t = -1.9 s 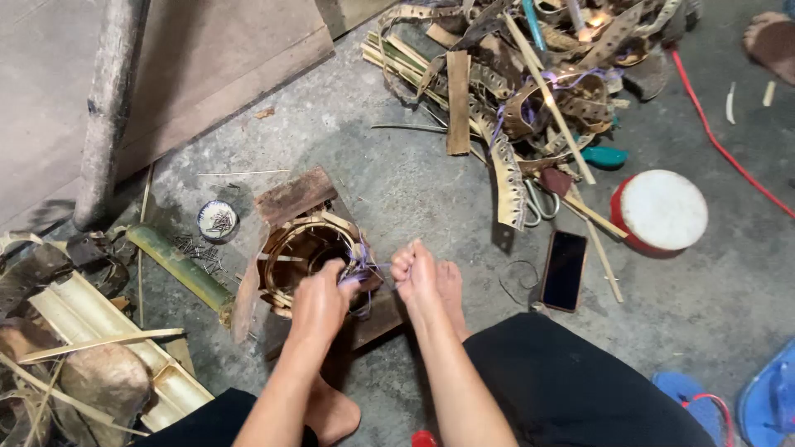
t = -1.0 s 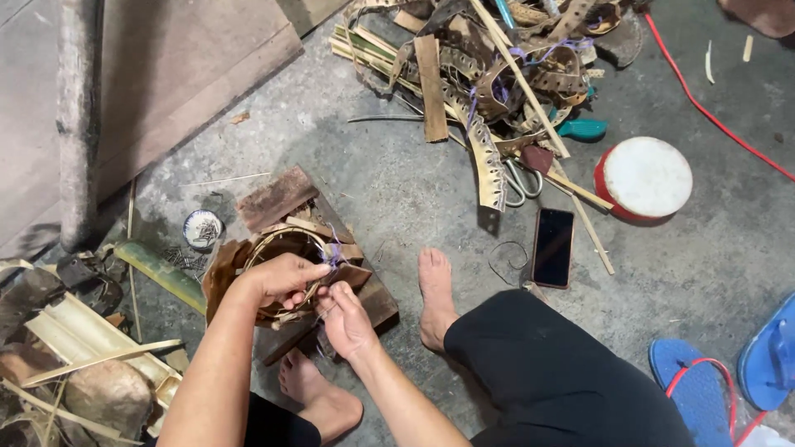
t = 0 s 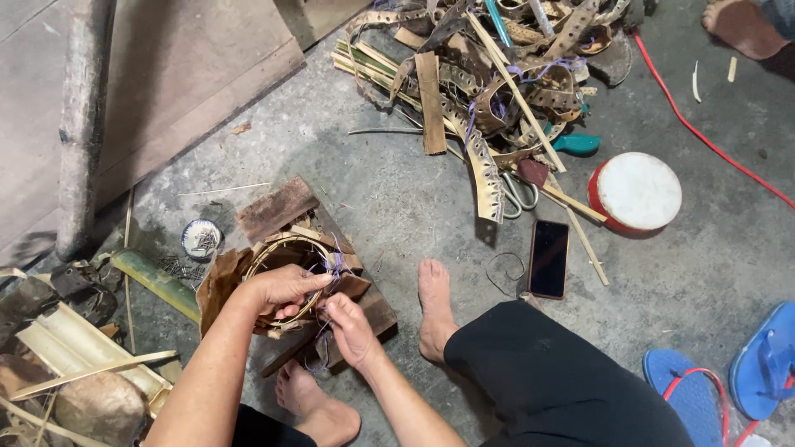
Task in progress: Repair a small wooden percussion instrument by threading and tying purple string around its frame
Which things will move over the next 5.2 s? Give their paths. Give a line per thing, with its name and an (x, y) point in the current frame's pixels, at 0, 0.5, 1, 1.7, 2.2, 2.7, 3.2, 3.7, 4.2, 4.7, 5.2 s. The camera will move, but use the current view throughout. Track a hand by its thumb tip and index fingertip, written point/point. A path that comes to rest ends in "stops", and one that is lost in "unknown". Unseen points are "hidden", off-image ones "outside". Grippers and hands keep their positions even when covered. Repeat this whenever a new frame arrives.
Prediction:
left hand: (333, 278)/(316, 299) (335, 280)/(320, 297) (320, 261)/(314, 274) (300, 288)/(301, 291) (277, 258)/(274, 276) (327, 256)/(316, 252) (338, 276)/(334, 271) (339, 275)/(330, 278) stops
right hand: (327, 301)/(328, 307) (325, 305)/(325, 312) (347, 267)/(341, 265) (386, 219)/(385, 236) (399, 215)/(400, 245) (410, 237)/(398, 263) (368, 271)/(355, 285) (454, 236)/(450, 224) (381, 261)/(369, 246) (389, 255)/(378, 251) (393, 259)/(387, 250)

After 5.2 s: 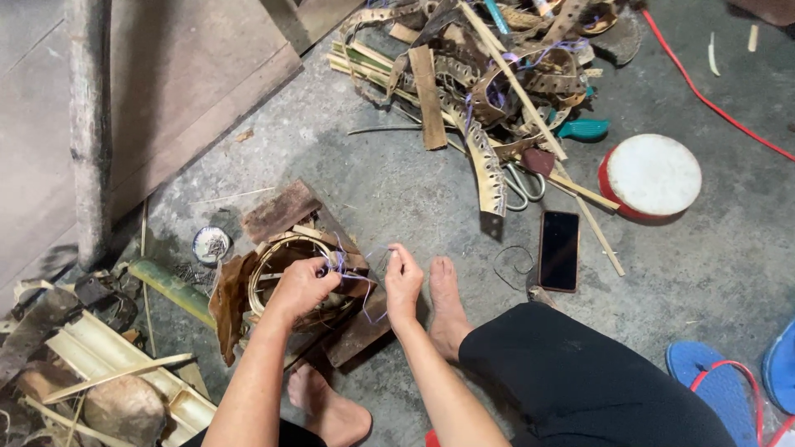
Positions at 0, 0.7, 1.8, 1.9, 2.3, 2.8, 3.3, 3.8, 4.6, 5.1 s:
right hand: (396, 256)/(389, 247) (372, 279)/(364, 272) (336, 297)/(333, 302) (334, 312)/(328, 319) (339, 308)/(332, 302) (310, 392)/(311, 391) (431, 259)/(406, 241) (336, 311)/(331, 311) (316, 312)/(324, 306) (324, 321)/(316, 309)

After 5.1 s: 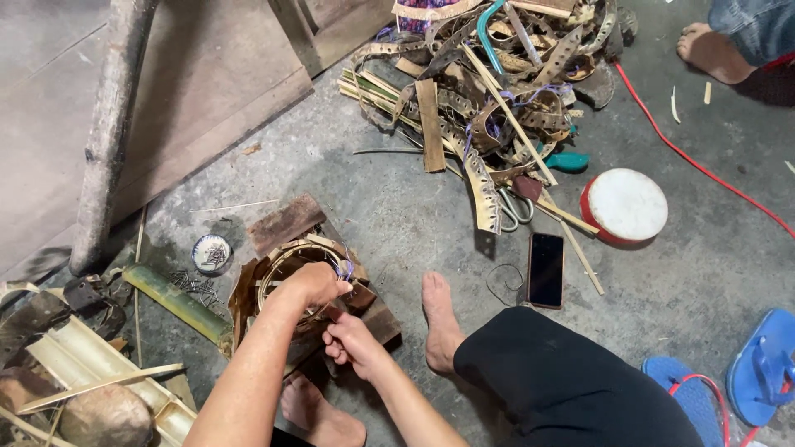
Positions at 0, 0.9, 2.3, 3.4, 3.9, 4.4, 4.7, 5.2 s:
purple string: (347, 271) (346, 269) (345, 272) (349, 272) (346, 269) (345, 284) stops
left hand: (353, 288)/(329, 294) (337, 287)/(331, 299) (348, 285)/(332, 293) (350, 284)/(338, 289) (349, 283)/(329, 281) (344, 294)/(328, 286) (321, 296)/(324, 299) (322, 277)/(326, 283)
right hand: (328, 330)/(321, 318) (319, 310)/(320, 310) (352, 342)/(335, 337) (327, 318)/(326, 318) (327, 312)/(328, 316) (338, 312)/(336, 320) (333, 312)/(335, 319) (364, 312)/(366, 319)

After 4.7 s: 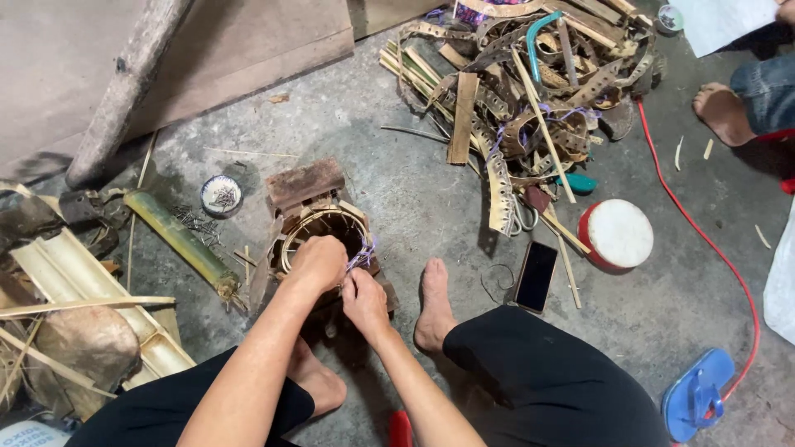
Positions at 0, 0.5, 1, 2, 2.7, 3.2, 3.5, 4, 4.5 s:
left hand: (341, 262)/(342, 265) (349, 245)/(351, 251) (351, 239)/(352, 248) (369, 264)/(360, 248) (363, 266)/(360, 254) (364, 269)/(362, 251) (366, 270)/(367, 254) (362, 268)/(362, 257) (364, 268)/(361, 262)
right hand: (348, 280)/(347, 286) (379, 286)/(380, 292) (391, 297)/(391, 305) (437, 254)/(436, 270) (438, 248)/(429, 249) (390, 243)/(386, 245) (397, 242)/(392, 240) (387, 239)/(382, 238) (395, 247)/(390, 243)

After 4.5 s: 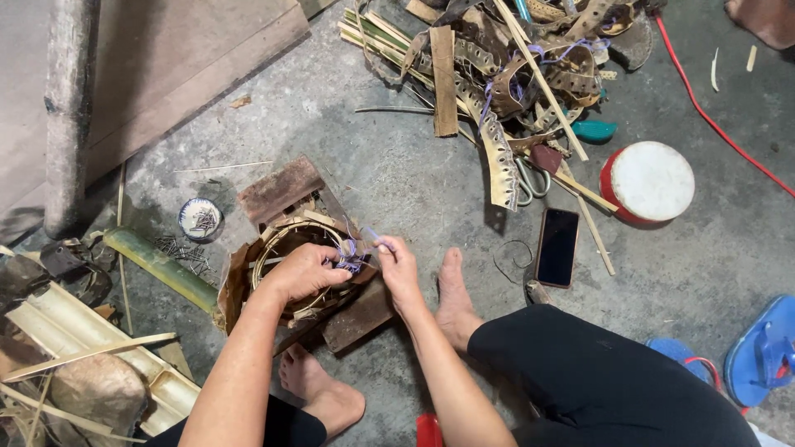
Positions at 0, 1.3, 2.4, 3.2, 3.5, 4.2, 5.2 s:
purple string: (350, 256) (351, 256) (345, 282) (346, 273) (348, 288) (349, 264) (347, 264)
left hand: (348, 277)/(346, 269) (348, 276)/(341, 269) (354, 267)/(347, 263) (346, 278)/(343, 271) (332, 303)/(345, 284) (323, 281)/(329, 289) (326, 284)/(315, 272)
right hand: (382, 246)/(375, 242) (366, 268)/(366, 252) (410, 444)/outside (352, 419)/(362, 435) (395, 404)/(408, 419) (367, 298)/(374, 266) (380, 279)/(371, 299)

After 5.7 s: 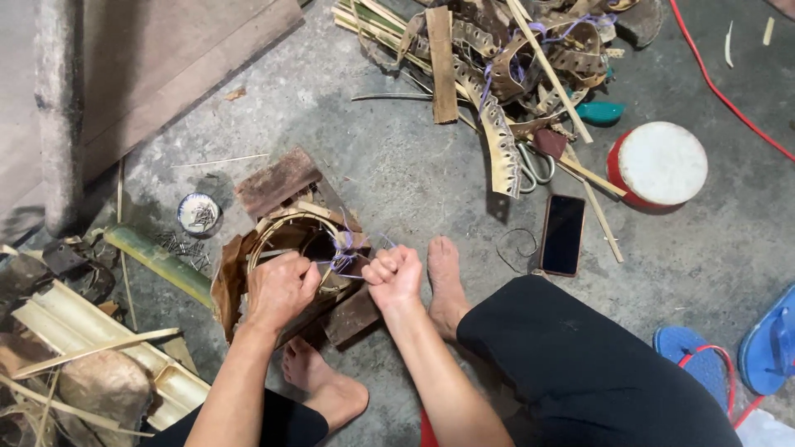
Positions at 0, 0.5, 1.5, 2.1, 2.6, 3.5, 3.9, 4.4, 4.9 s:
left hand: (318, 264)/(303, 284) (352, 273)/(327, 249) (308, 244)/(327, 252) (336, 246)/(334, 249) (270, 246)/(277, 245) (306, 287)/(294, 250) (345, 264)/(347, 249) (324, 254)/(333, 258) (317, 248)/(328, 255)
right hand: (398, 246)/(404, 267) (392, 248)/(398, 272) (369, 268)/(364, 282) (359, 270)/(357, 282) (365, 258)/(357, 266) (355, 262)/(346, 279) (365, 249)/(357, 287) (404, 228)/(374, 235) (378, 276)/(376, 306)

